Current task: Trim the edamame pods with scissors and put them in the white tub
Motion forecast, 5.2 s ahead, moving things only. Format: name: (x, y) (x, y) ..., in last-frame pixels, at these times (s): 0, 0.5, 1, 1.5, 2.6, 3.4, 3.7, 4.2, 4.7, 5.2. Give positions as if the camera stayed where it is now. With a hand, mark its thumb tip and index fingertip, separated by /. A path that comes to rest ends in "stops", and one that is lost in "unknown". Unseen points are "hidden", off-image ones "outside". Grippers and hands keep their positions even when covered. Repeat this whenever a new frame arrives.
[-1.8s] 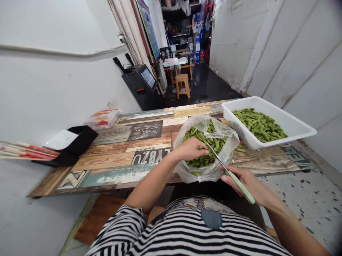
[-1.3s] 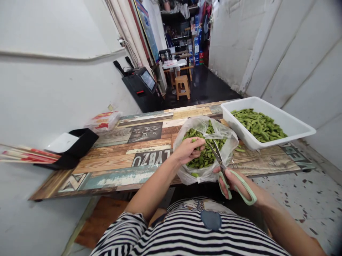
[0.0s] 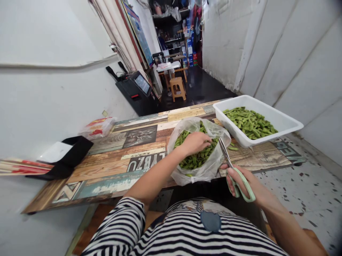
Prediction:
green-handled scissors: (231, 169) (219, 168) (217, 167) (219, 167) (221, 171) (219, 168) (217, 170) (223, 171) (220, 170) (218, 172)
handful of edamame pods: (205, 142) (193, 146) (189, 143) (189, 145) (197, 148) (195, 145) (194, 149) (192, 143) (195, 144) (195, 144)
left hand: (210, 144)/(211, 145) (203, 152)/(202, 154) (201, 147)/(196, 145) (201, 148)/(198, 144) (204, 153)/(202, 155) (206, 146)/(199, 146) (204, 149)/(199, 150) (194, 142)/(198, 142) (202, 148)/(198, 146) (205, 149)/(199, 149)
right hand: (226, 167)/(220, 168) (212, 173)/(212, 174) (213, 166)/(216, 180) (211, 168)/(218, 179) (215, 176)/(216, 177) (213, 168)/(219, 184) (209, 170)/(216, 183) (217, 171)/(220, 181) (213, 172)/(211, 172) (211, 175)/(215, 180)

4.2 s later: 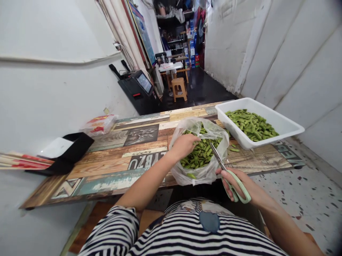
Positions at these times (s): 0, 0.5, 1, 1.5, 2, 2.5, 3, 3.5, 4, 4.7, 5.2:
green-handled scissors: (225, 171) (223, 170) (220, 172) (219, 167) (223, 178) (238, 179) (225, 172) (222, 171) (222, 168) (220, 170) (229, 169)
handful of edamame pods: hidden hidden hidden hidden hidden hidden (202, 150) (199, 148) (197, 143) (201, 152) (202, 150)
left hand: (197, 142)/(200, 142) (204, 148)/(200, 147) (208, 149)/(201, 149) (204, 140)/(195, 144) unknown
right hand: (219, 171)/(222, 181) (216, 172)/(213, 172) (213, 175)/(217, 180) (215, 167)/(218, 181) (215, 180)/(217, 185) (231, 179)/(226, 179) (218, 177)/(214, 173) (215, 177)/(214, 175) (216, 170)/(214, 174) (212, 174)/(217, 182) (224, 168)/(225, 179)

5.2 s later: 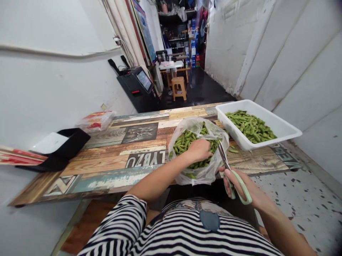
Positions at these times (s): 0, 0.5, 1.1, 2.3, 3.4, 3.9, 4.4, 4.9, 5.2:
green-handled scissors: (229, 170) (222, 173) (222, 170) (224, 171) (221, 170) (220, 170) (220, 171) (229, 170) (225, 170)
handful of edamame pods: (202, 150) (203, 148) (206, 150) (203, 142) (197, 146) (193, 143) (191, 143) (198, 144) (203, 144)
left hand: (212, 154)/(209, 153) (209, 154)/(208, 154) (209, 148)/(207, 149) (205, 141)/(206, 141) (208, 150)/(205, 155) (205, 142)/(200, 146) (201, 143)/(195, 145) (209, 149)/(203, 149) (208, 147)/(206, 150)
right hand: (224, 169)/(224, 180) (215, 176)/(218, 183) (218, 170)/(216, 180) (221, 172)/(221, 184) (213, 173)/(218, 180) (219, 168)/(218, 187) (213, 173)/(221, 184) (225, 169)/(223, 182) (218, 172)/(221, 181)

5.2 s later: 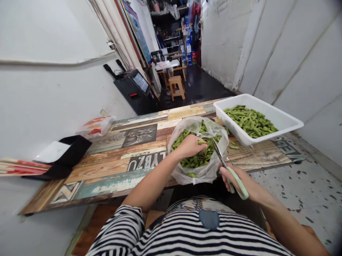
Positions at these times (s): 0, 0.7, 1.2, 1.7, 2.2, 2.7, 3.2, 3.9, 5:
green-handled scissors: (226, 167) (220, 168) (220, 169) (225, 168) (222, 166) (223, 168) (242, 180) (242, 181) (277, 186)
handful of edamame pods: (201, 142) (195, 143) (194, 143) (197, 132) (195, 140) (196, 143) (212, 148) (208, 154) (231, 142)
left hand: (207, 145)/(205, 148) (206, 146)/(203, 147) (204, 144)/(202, 146) (201, 137)/(201, 136) (206, 144)/(203, 147) (208, 150)/(204, 150) (231, 151)/(221, 150) (216, 150)/(212, 148) (238, 144)/(238, 136)
right hand: (218, 169)/(222, 179) (214, 169)/(220, 183) (213, 170)/(221, 181) (219, 170)/(219, 176) (216, 169)/(222, 178) (217, 172)/(224, 179) (238, 182)/(227, 176) (236, 180)/(237, 187) (274, 183)/(261, 181)

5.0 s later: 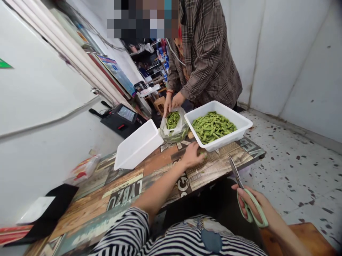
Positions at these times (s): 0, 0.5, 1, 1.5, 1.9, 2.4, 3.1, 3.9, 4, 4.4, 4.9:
green-handled scissors: (242, 189) (240, 194) (241, 196) (234, 196) (217, 193) (208, 193) (208, 195) stops
smaller white plastic tub: (138, 145) (138, 145) (138, 145) (138, 145) (138, 145) (134, 150) (140, 151) (140, 153) (140, 152) (140, 154) (132, 148)
handful of edamame pods: (200, 152) (184, 146) (203, 120) hidden hidden hidden hidden hidden hidden hidden hidden
left hand: (206, 153)/(205, 145) (190, 144)/(188, 147) (205, 113)/(204, 114) (171, 152)/(173, 146) (140, 162)/(141, 156) (139, 158)/(138, 154) (145, 160)/(146, 157) (146, 161)/(147, 159) (146, 161)/(147, 159) (146, 162)/(147, 159) (140, 161)/(134, 152)
right hand: (234, 187)/(231, 186) (231, 192)/(229, 191) (232, 195)/(231, 193) (225, 196)/(225, 192) (208, 197)/(211, 190) (199, 199)/(203, 192) (199, 201)/(203, 195) (198, 202)/(202, 196) stops

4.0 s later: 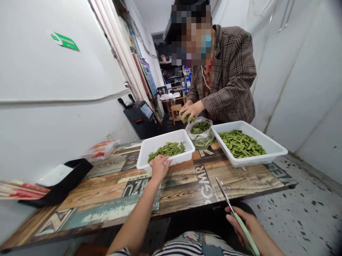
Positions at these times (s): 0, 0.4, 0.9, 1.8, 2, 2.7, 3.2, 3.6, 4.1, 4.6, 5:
green-handled scissors: (234, 212) (232, 212) (233, 214) (225, 196) (222, 192) (221, 179) (222, 177) (212, 168) (223, 152) (212, 149) (211, 148)
plastic bag of edamame: (201, 133) (201, 133) (201, 133) (187, 142) (188, 144) (195, 156) (196, 156) (197, 157) (198, 165) (198, 166) (199, 171)
single edamame pod: hidden hidden hidden (173, 165) (173, 165) (170, 152) (164, 147) hidden hidden hidden hidden
left hand: (170, 160)/(170, 157) (170, 160)/(171, 157) (167, 157)/(164, 147) (193, 161)/(196, 159) unknown
right hand: (225, 214)/(224, 211) (224, 214)/(223, 211) (225, 216)/(223, 212) (218, 200)/(216, 192) (214, 196)/(212, 188) (211, 181)/(214, 176) (212, 179)/(219, 173) (212, 169)/(213, 162) (216, 156)/(218, 150) (212, 154)/(212, 148) (211, 154)/(210, 146)

